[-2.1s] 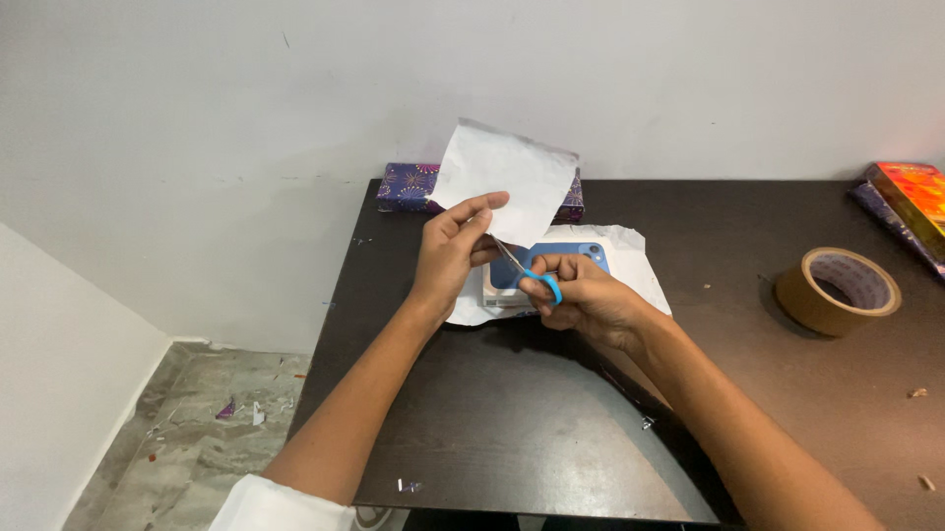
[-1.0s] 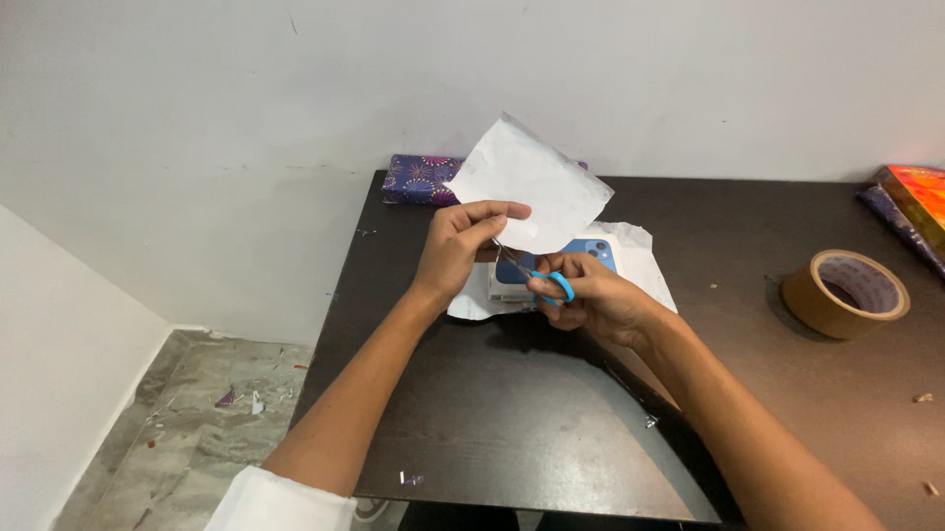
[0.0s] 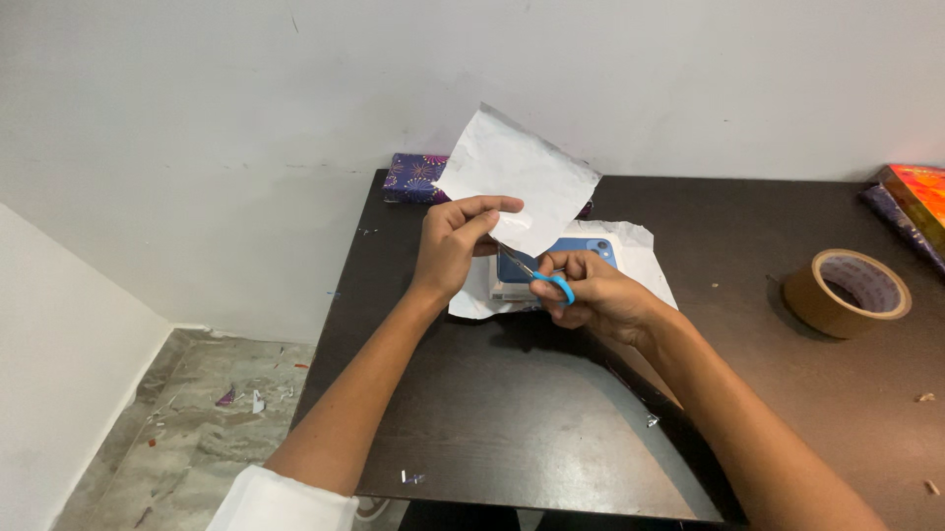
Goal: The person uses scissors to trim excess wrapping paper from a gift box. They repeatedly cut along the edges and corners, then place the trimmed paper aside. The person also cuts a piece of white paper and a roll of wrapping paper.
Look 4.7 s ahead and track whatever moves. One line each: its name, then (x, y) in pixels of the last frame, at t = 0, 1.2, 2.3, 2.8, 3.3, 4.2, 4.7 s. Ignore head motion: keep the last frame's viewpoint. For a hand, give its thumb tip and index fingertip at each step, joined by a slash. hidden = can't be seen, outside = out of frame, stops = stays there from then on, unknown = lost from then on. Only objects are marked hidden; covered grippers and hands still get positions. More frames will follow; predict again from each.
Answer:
blue-handled scissors: (536, 276) (536, 275) (576, 237) (582, 237) (579, 236) (576, 237) (564, 242)
piece of purple fireworks wrapping paper with white back: (517, 177) (527, 182) (562, 259) (566, 262) (565, 260) (567, 258) (527, 267)
left hand: (494, 210)/(519, 204) (499, 215)/(526, 214) (488, 276)/(457, 249) (428, 268)/(400, 236) (472, 307)/(434, 210) (342, 203)/(329, 187) (517, 252)/(506, 227)
right hand: (535, 284)/(548, 287) (535, 285)/(550, 285) (553, 251)/(579, 236) (560, 251)/(583, 231) (557, 253)/(582, 239) (556, 254)/(576, 233) (546, 256)/(557, 235)

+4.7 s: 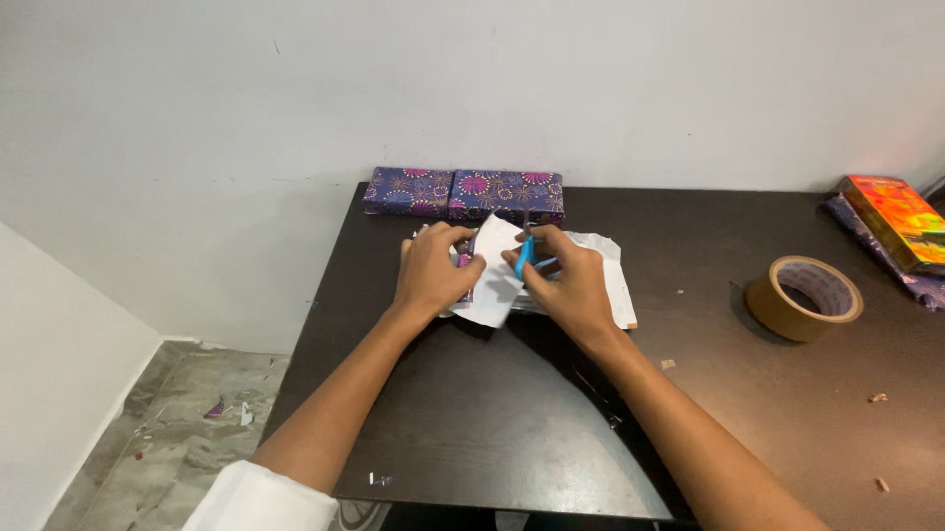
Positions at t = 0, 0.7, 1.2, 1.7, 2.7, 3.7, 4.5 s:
blue-handled scissors: (527, 246) (553, 235) (591, 230) (555, 257) (523, 258) (567, 229) (508, 274)
piece of purple fireworks wrapping paper with white back: (493, 271) (493, 268) (501, 228) (475, 201) (434, 179) (489, 205) (411, 204)
left hand: (485, 256)/(475, 233) (499, 245)/(482, 242) (547, 291)/(525, 286) (500, 233)/(511, 233) (480, 226)/(480, 225) (517, 251)/(519, 236) (486, 225)/(484, 226)
right hand: (509, 260)/(521, 240) (525, 242)/(540, 236) (571, 214)/(587, 214) (535, 255)/(540, 253) (494, 267)/(509, 254) (539, 224)/(543, 230) (483, 283)/(494, 284)

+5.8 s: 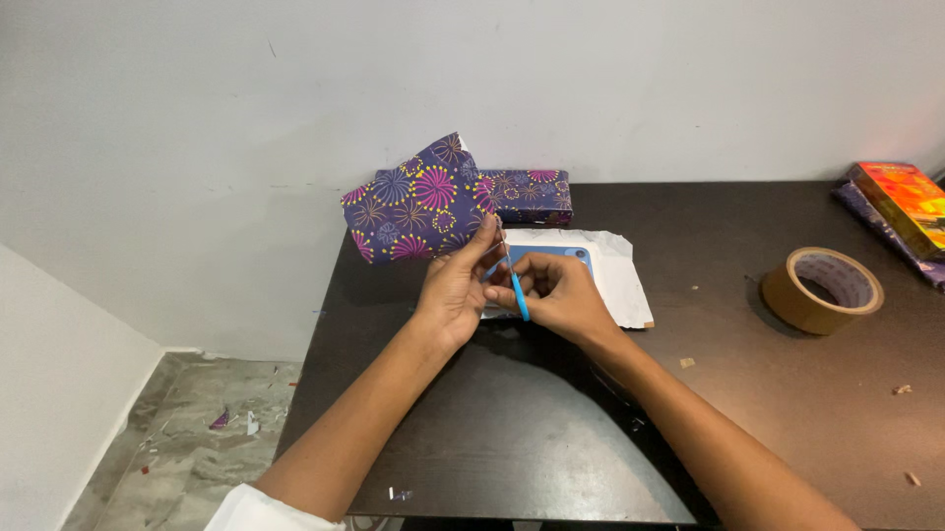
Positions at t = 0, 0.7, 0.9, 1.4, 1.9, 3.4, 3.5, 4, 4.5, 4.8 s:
blue-handled scissors: (515, 280) (518, 280) (517, 278) (519, 278) (520, 275) (525, 271) (525, 271) (527, 268) stops
piece of purple fireworks wrapping paper with white back: (421, 204) (422, 202) (423, 200) (425, 200) (429, 198) (441, 198) (441, 198) (445, 197) stops
left hand: (487, 224)/(494, 231) (491, 224)/(495, 233) (492, 226)/(496, 234) (496, 227)/(498, 236) (500, 232)/(503, 240) (511, 238)/(512, 245) (512, 238)/(513, 246) (515, 240)/(514, 247) stops
right hand: (490, 294)/(504, 290) (495, 292)/(504, 289) (493, 290)/(503, 289) (493, 288)/(505, 289) (496, 285)/(508, 288) (502, 274)/(512, 281) (500, 275)/(511, 280) (501, 273)/(513, 281) (503, 267)/(517, 281) (503, 264)/(523, 268)

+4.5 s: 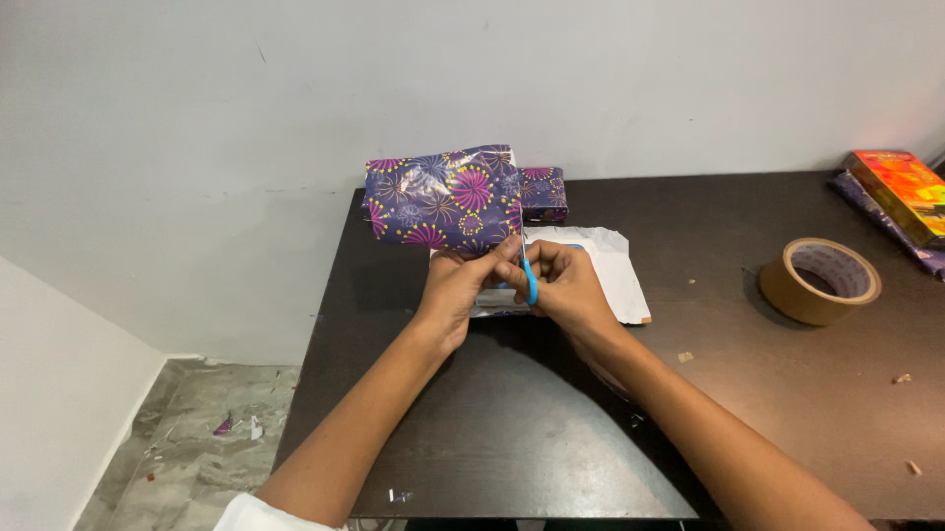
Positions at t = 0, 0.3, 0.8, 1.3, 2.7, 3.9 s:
piece of purple fireworks wrapping paper with white back: (443, 199) (445, 201) (451, 202) (460, 188) (445, 208) (458, 213)
left hand: (512, 242)/(511, 248) (514, 244)/(513, 246) (516, 248)/(517, 251) (514, 244)/(517, 251) (495, 228)/(477, 205) (507, 236)/(492, 217)
right hand: (500, 267)/(515, 280) (501, 264)/(521, 267) (509, 256)/(524, 263) (508, 258)/(526, 263) (502, 270)/(522, 266) (507, 261)/(529, 261)

